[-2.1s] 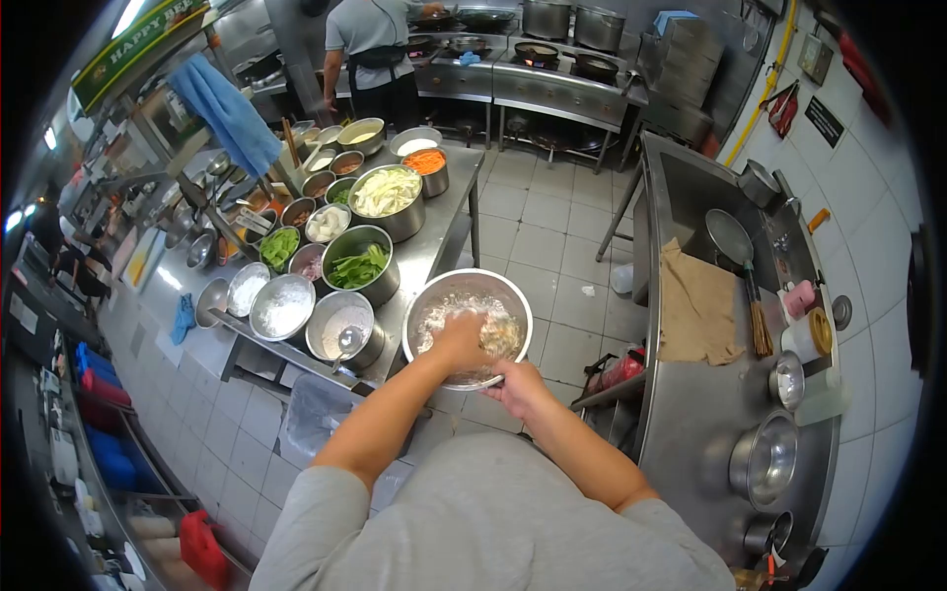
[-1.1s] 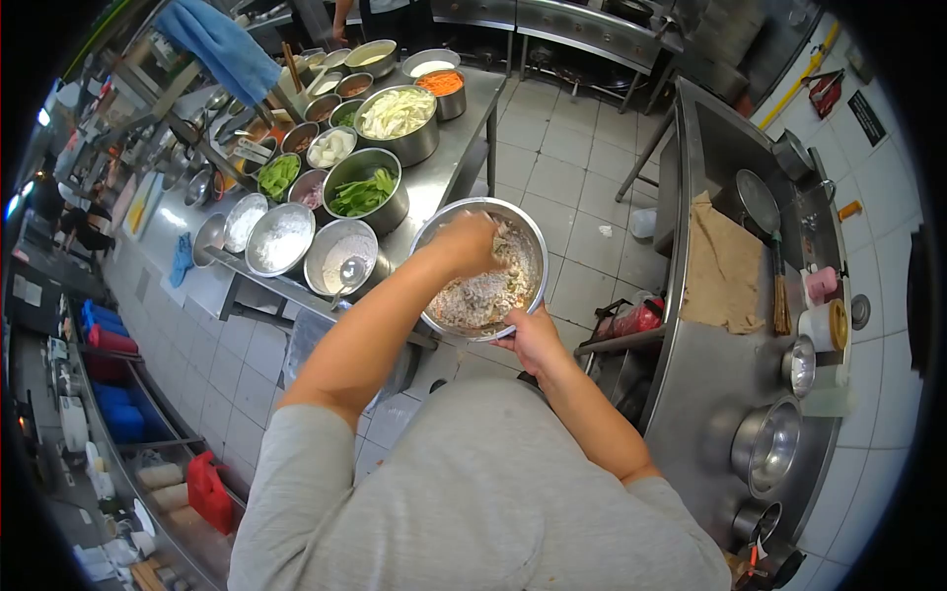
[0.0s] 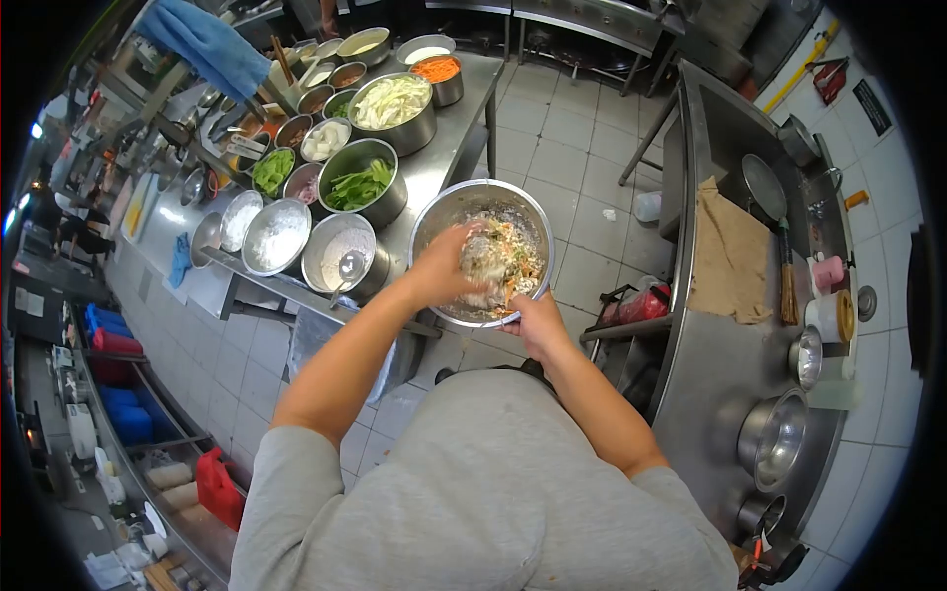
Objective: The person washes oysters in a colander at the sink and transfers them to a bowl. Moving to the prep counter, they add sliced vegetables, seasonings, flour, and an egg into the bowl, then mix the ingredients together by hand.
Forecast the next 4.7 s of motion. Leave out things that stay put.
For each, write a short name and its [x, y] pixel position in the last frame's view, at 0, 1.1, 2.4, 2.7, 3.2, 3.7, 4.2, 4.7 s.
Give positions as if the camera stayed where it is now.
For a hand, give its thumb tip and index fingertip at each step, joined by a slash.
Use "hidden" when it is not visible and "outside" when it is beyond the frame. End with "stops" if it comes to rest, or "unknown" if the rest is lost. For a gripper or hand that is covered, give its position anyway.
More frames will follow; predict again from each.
stainless steel mixing bowl: [481, 253] [493, 253] [510, 253] [494, 268] [504, 247] [487, 247] [500, 251] [472, 242]
floury oyster and vegetable mixture: [497, 263] [513, 267] [511, 274] [518, 267] [521, 267] [499, 249] [502, 275] [503, 231]
left hand: [487, 284]/[484, 228] [523, 245]/[515, 236] [501, 279]/[492, 233] [520, 245]/[530, 244] [509, 296]/[514, 238] [501, 226]/[503, 200] [517, 266]/[520, 234] [492, 209]/[513, 212]
right hand: [509, 296]/[509, 270] [518, 300]/[540, 263] [537, 303]/[554, 267] [519, 312]/[551, 269] [531, 297]/[541, 266] [523, 300]/[527, 267] [525, 301]/[527, 269] [503, 301]/[517, 266]

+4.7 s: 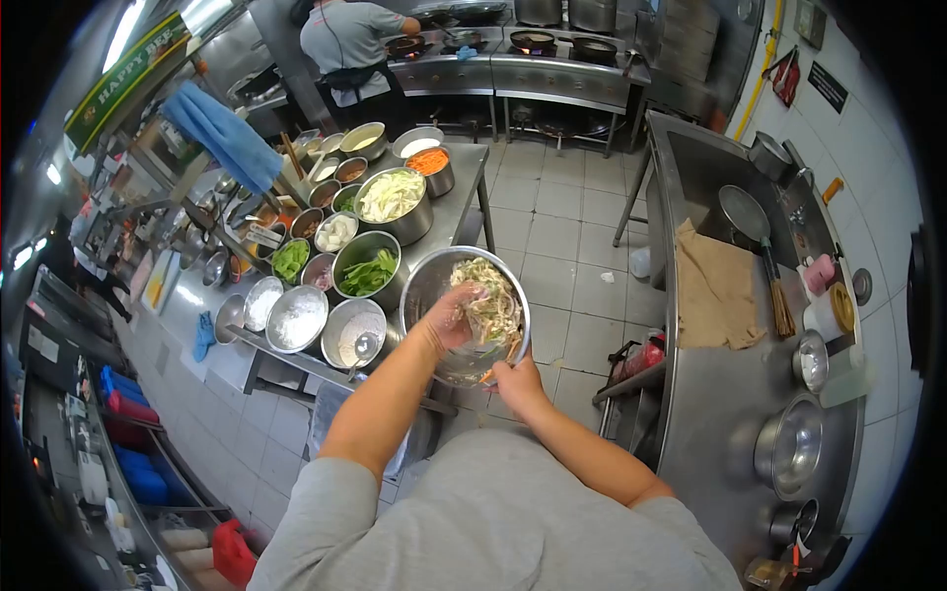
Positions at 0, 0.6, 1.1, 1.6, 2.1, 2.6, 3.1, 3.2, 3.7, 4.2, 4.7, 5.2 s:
stainless steel mixing bowl: [466, 316] [474, 304] [474, 326] [489, 309] [476, 308] [473, 326] [483, 316] [487, 317] [492, 323] [504, 314] [492, 324] [546, 328]
floury oyster and vegetable mixture: [490, 303] [494, 320] [497, 334] [487, 328] [487, 286] [499, 322] [487, 318] [494, 324] [503, 345] [512, 334] [507, 327] [533, 349]
left hand: [478, 285]/[497, 286] [481, 328]/[489, 287] [485, 347]/[507, 307] [470, 346]/[493, 304] [490, 278]/[491, 260] [483, 339]/[492, 287] [483, 302]/[487, 271] [482, 331]/[494, 296] [500, 346]/[504, 317] [484, 337]/[494, 292] [508, 301]/[518, 283] [569, 330]/[573, 321]
right hand: [497, 364]/[508, 333] [503, 348]/[510, 320] [510, 361]/[511, 337] [518, 349]/[528, 322] [506, 356]/[511, 329] [507, 367]/[512, 339] [513, 362]/[516, 335] [516, 361]/[519, 333] [522, 366]/[527, 341] [529, 360]/[535, 334] [527, 362]/[533, 334] [586, 357]/[585, 329]

